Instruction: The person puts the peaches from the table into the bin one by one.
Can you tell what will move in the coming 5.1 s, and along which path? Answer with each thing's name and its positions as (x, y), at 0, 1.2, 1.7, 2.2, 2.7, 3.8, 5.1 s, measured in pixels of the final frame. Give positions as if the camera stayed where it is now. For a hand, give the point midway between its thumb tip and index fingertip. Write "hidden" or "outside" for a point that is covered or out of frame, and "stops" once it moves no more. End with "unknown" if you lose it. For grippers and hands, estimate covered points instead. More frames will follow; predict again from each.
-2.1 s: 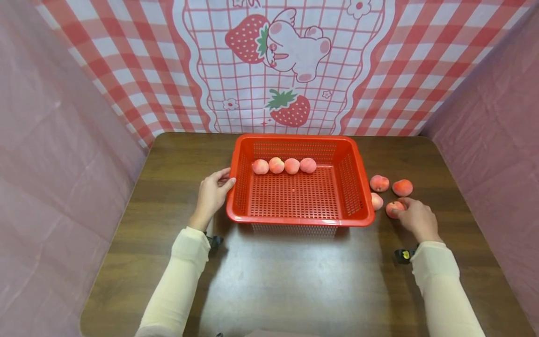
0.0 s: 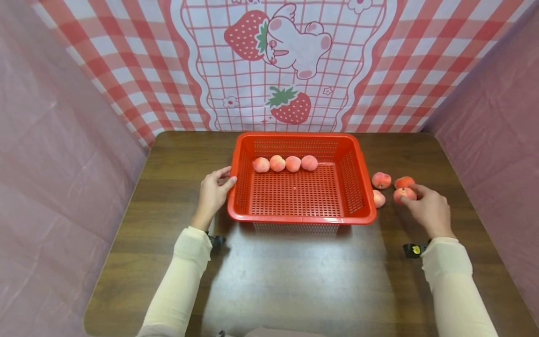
pink-orange peach: (404, 196) (406, 165) (399, 158) (395, 153) (385, 148) (354, 142) (333, 159)
right hand: (407, 190) (407, 161) (403, 153) (398, 147) (388, 142) (356, 140) (335, 157)

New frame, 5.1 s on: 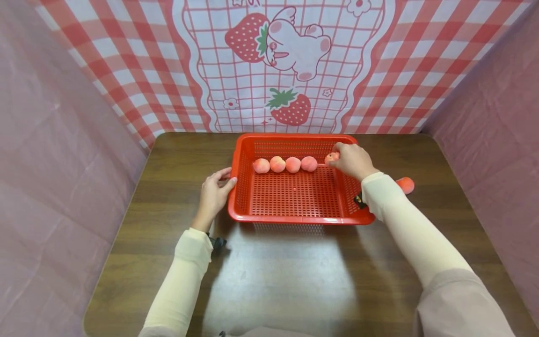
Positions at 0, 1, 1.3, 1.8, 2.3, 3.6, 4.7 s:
pink-orange peach: (333, 160) (324, 169) stops
right hand: (335, 158) (327, 165) (327, 164) (328, 160) (330, 155) (370, 137) (409, 168)

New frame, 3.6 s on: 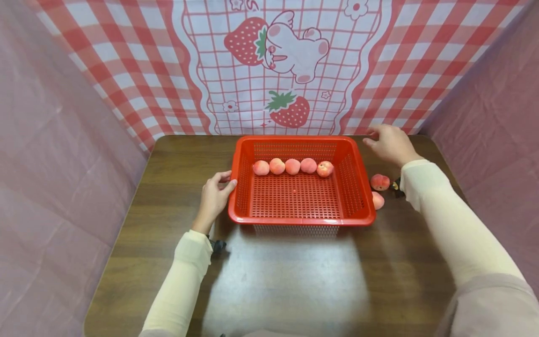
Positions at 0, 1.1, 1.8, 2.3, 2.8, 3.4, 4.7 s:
right hand: (368, 138) (407, 169) (405, 181) stops

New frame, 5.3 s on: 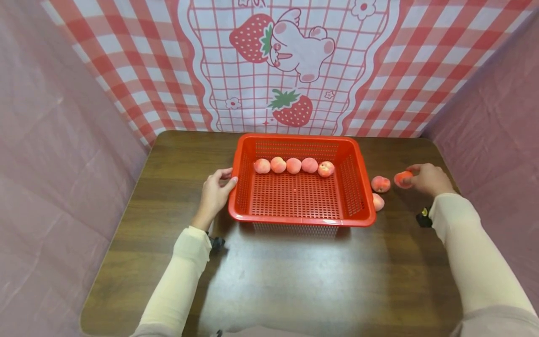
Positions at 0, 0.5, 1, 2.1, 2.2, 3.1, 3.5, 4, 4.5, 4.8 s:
red-orange peach: (404, 180) (407, 166) (402, 156) (379, 141) (375, 141) (355, 140) (347, 141) (333, 147) (321, 151) (316, 153)
right hand: (408, 175) (412, 161) (406, 152) (382, 138) (379, 137) (358, 136) (350, 138) (337, 144) (325, 148) (319, 151)

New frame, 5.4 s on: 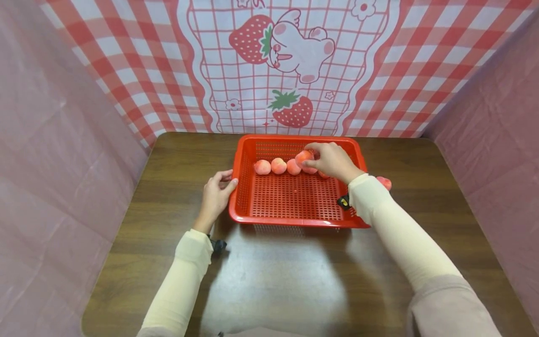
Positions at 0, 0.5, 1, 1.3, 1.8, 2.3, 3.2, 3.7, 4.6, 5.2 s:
red-orange peach: (305, 158) (297, 160) (291, 163) (284, 168) (274, 176) (267, 183) (263, 186) stops
right hand: (308, 157) (300, 158) (293, 161) (286, 166) (278, 174) (268, 181) (267, 186) (270, 178) (285, 165) (302, 157)

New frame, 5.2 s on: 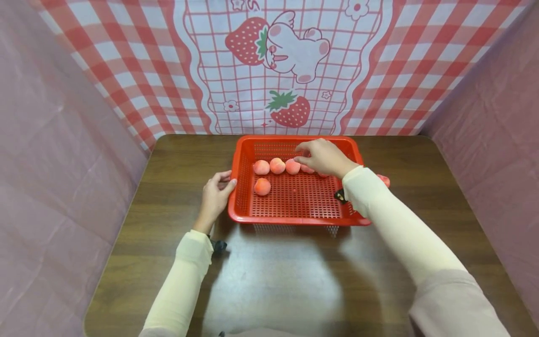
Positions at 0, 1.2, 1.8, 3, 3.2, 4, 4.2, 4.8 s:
right hand: (299, 157) (363, 132) (375, 145) (386, 177) (384, 178) (380, 179) stops

